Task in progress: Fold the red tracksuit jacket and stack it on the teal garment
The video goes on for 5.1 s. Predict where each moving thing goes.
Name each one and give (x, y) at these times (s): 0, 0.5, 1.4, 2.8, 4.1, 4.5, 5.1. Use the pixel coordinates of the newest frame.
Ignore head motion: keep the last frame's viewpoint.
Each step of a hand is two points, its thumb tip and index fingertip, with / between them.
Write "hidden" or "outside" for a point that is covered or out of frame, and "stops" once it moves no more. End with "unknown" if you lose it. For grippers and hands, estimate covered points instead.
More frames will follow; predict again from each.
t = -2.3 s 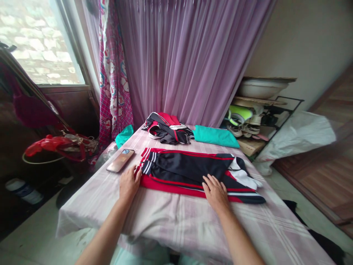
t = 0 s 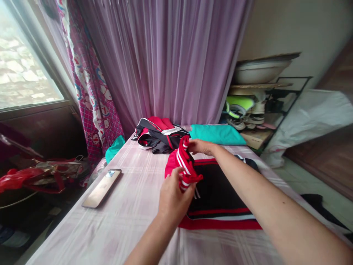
red and navy tracksuit jacket: (212, 190) (228, 186) (218, 191) (204, 212) (207, 228) (202, 200) (196, 188)
left hand: (192, 184)/(184, 172) (226, 197)/(220, 190) (184, 164)/(180, 162) (178, 193)/(175, 182) (161, 238)/(164, 232) (160, 168)/(160, 174) (183, 175)/(179, 163)
right hand: (184, 152)/(181, 150) (210, 159)/(210, 150) (249, 178)/(251, 173) (225, 193)/(222, 177) (263, 244)/(247, 229) (232, 166)/(227, 164) (200, 172)/(200, 161)

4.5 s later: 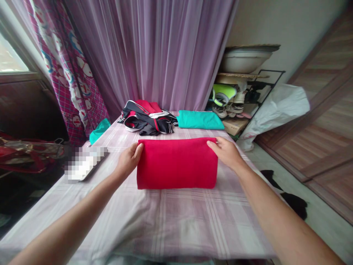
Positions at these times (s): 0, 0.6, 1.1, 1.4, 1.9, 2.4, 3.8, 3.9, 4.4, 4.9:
red and navy tracksuit jacket: (176, 163) (174, 160) (175, 163) (175, 163) (189, 110) (199, 114) (200, 117) stops
gold smartphone: (85, 163) (85, 163) (85, 163) (85, 163) (85, 163) hidden (92, 161) (92, 160) (105, 156) (96, 148)
left hand: (143, 144)/(144, 150) (166, 151)/(163, 142) (153, 156)/(145, 150) (152, 156)/(148, 145) (172, 107)/(170, 94) (178, 138)/(179, 131) (100, 163)/(90, 160) (99, 161)/(90, 156) (91, 147)/(114, 147) (103, 150)/(101, 148)
right hand: (206, 142)/(203, 142) (181, 149)/(182, 141) (197, 158)/(201, 155) (193, 161)/(195, 161) (208, 107)/(212, 105) (197, 125)/(201, 119) (194, 159)/(192, 156) stops

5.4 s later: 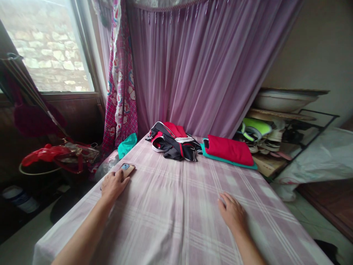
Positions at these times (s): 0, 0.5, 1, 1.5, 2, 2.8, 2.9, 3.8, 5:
red tracksuit jacket with blue badge: (178, 144) (178, 144) (174, 143) (174, 145) (175, 142) (187, 171) (190, 170) (191, 184) (192, 172)
left hand: (129, 176)/(123, 172) (149, 177)/(150, 171) (157, 174)/(159, 176) (157, 176)/(159, 177) (156, 175)/(159, 176) (166, 177)/(166, 179) (165, 173)/(165, 176) (159, 191)/(160, 177) (167, 174)/(168, 161)
right hand: (221, 200)/(219, 195) (214, 190)/(211, 186) (182, 143)/(183, 140) (182, 144)/(182, 141) (186, 133)/(185, 136) (241, 190)/(243, 198) (244, 188)/(242, 194) (229, 235)/(215, 205) (225, 189)/(219, 186)

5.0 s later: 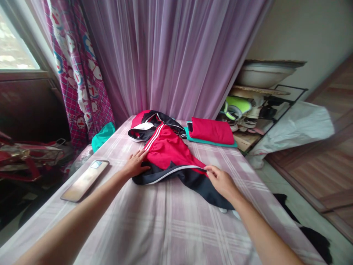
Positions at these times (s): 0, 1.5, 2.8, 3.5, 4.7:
red tracksuit jacket with blue badge: (174, 160) (172, 157) (175, 188) (174, 180) (169, 175)
left hand: (148, 165)/(149, 151) (133, 163)/(125, 157) (140, 162)/(140, 151) (154, 127)/(153, 121) (137, 213)/(145, 189)
right hand: (207, 172)/(202, 170) (197, 186)/(193, 177) (203, 147)/(204, 141) (204, 142)/(205, 138) (232, 197)/(234, 204)

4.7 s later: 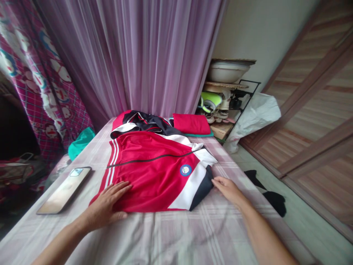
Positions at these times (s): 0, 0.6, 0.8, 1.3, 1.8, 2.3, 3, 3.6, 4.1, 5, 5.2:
red tracksuit jacket with blue badge: (154, 169) (148, 155) (147, 157) (152, 164) (153, 169) (156, 172) (153, 163) (152, 161) (153, 160) (157, 167) (156, 168)
left hand: (127, 211)/(133, 187) (118, 180)/(116, 173) (119, 190)/(113, 181) (109, 198)/(118, 186) (111, 208)/(117, 196) (114, 180)/(112, 186) (125, 129)/(125, 131) (129, 169)/(131, 163) (124, 197)/(126, 184) unknown
right hand: (210, 178)/(212, 184) (184, 150)/(184, 151) (180, 159)/(181, 160) (247, 151)/(245, 153) (199, 152)/(205, 150) unknown

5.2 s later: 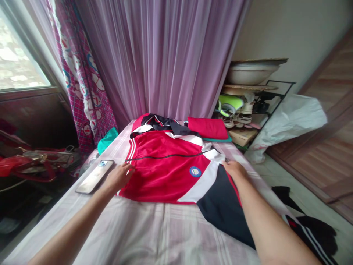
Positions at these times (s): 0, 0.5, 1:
left hand: (134, 170)/(135, 170) (132, 162)/(128, 161) (135, 161)/(133, 162)
right hand: (223, 160)/(226, 166) (222, 159)/(224, 163) (222, 155)/(227, 156)

